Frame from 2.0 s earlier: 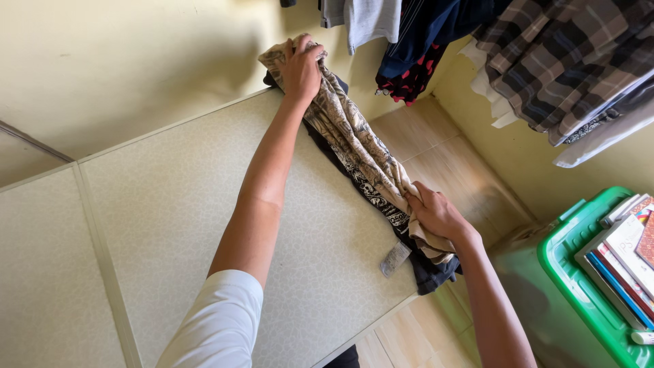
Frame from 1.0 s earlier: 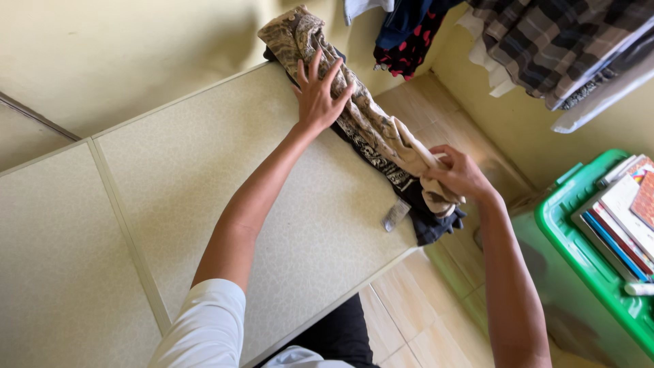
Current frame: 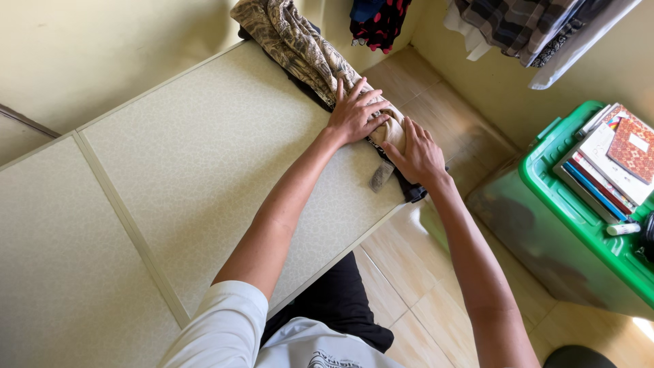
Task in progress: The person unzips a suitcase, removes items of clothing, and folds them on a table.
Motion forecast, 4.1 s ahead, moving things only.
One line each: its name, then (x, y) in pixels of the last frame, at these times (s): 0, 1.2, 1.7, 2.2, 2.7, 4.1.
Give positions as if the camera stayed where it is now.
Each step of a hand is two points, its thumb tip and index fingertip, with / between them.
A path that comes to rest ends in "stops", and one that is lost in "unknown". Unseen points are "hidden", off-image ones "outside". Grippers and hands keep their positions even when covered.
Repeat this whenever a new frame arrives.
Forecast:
left hand: (388, 118)/(386, 103) (384, 122)/(386, 101) (343, 152)/(344, 118) (285, 183)/(279, 146) (214, 225)/(210, 195) (132, 287)/(131, 288)
right hand: (383, 145)/(408, 115) (380, 150)/(404, 117) (356, 158)/(366, 111) (317, 184)/(314, 132) (299, 197)/(287, 161) (227, 228)/(229, 226)

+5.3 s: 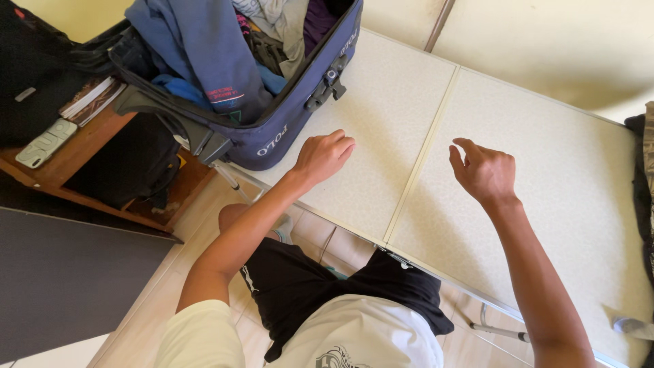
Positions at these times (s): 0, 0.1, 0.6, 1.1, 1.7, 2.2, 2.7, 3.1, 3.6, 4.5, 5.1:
gray shirt with green leaf print: (283, 22) (283, 22) (283, 22) (283, 22) (283, 22) (283, 22) outside outside outside outside outside
left hand: (352, 147)/(349, 145) (347, 144)/(344, 143) (329, 131)/(327, 129) (300, 105)/(299, 105) (255, 52)/(251, 47) (271, 4)/outside (285, 19)/outside (280, 13)/(280, 7) (302, 11)/(298, 0) (293, 17)/outside (320, 12)/outside
right hand: (454, 147)/(457, 145) (449, 144)/(452, 141) (438, 125)/(440, 124) (424, 103)/(424, 104) (368, 42)/(366, 38) outside (296, 20)/outside (300, 28)/(302, 5) outside outside outside

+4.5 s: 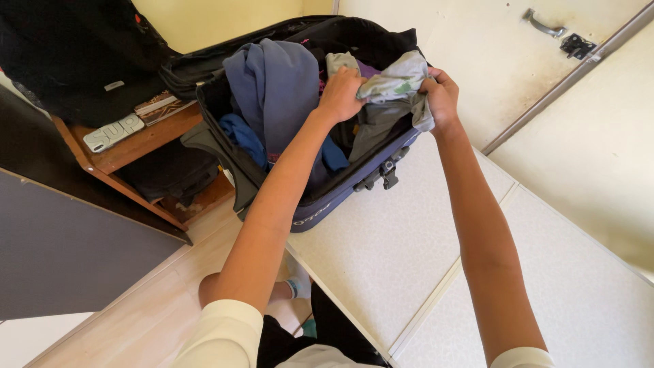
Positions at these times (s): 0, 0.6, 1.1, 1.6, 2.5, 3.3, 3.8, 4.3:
gray shirt with green leaf print: (386, 86) (421, 99) (441, 117) (451, 136) (460, 167) (478, 239) (481, 263) (460, 282)
left hand: (366, 103)/(370, 86) (395, 112)/(393, 87) (411, 95)/(418, 81) (434, 132)/(451, 114) (413, 161)/(434, 143) (422, 236)/(438, 217) (400, 265)/(414, 241) (388, 281)/(402, 252)
right hand: (422, 85)/(418, 72) (476, 97)/(482, 87) (508, 135)/(504, 127) (428, 171)/(454, 124) (489, 209)/(486, 183) (540, 317)/(520, 292) (571, 340)/(554, 322) (537, 342)/(530, 323)

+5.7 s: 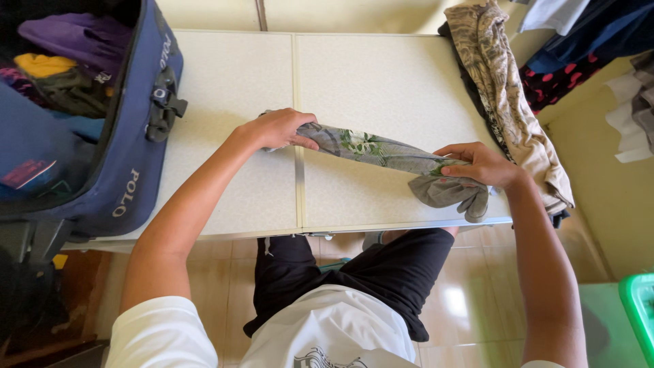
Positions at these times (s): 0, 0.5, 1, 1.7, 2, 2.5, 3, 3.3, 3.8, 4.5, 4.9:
gray shirt with green leaf print: (372, 149) (398, 152) (420, 148) (501, 94) (533, 83) (505, 79) (513, 89) (516, 95) (509, 93) stops
left hand: (317, 151)/(310, 131) (344, 145)/(351, 130) (366, 115)/(377, 108) (459, 38)/(467, 36) (499, 19)/(508, 16) (465, 39)/(497, 20) (500, 44)/(515, 17) (507, 74)/(507, 56) (515, 84)/(519, 52) (512, 116)/(513, 87) (509, 114)/(513, 84)
right hand: (444, 173)/(433, 158) (474, 186)/(465, 169) (486, 196)/(475, 180) (543, 174)/(547, 132) (566, 156)/(569, 121) (529, 151)/(537, 125) (525, 153)/(534, 133) (541, 161)/(549, 126) (517, 162)/(554, 131) (502, 160)/(535, 133) (498, 157)/(533, 130)

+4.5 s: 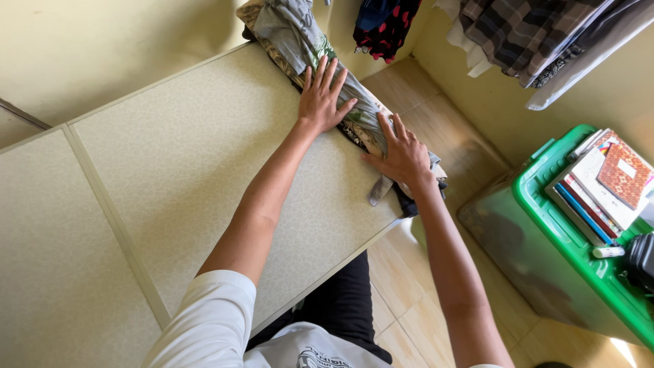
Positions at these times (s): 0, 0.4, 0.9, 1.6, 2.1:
left hand: (355, 100)/(344, 68) (352, 97)/(342, 63) (352, 94)/(338, 61) (306, 150)/(285, 113) (204, 184)/(192, 171)
right hand: (362, 157)/(380, 114) (358, 154)/(378, 111) (355, 152)/(376, 106) (355, 144)/(373, 109) (334, 162)/(336, 159)

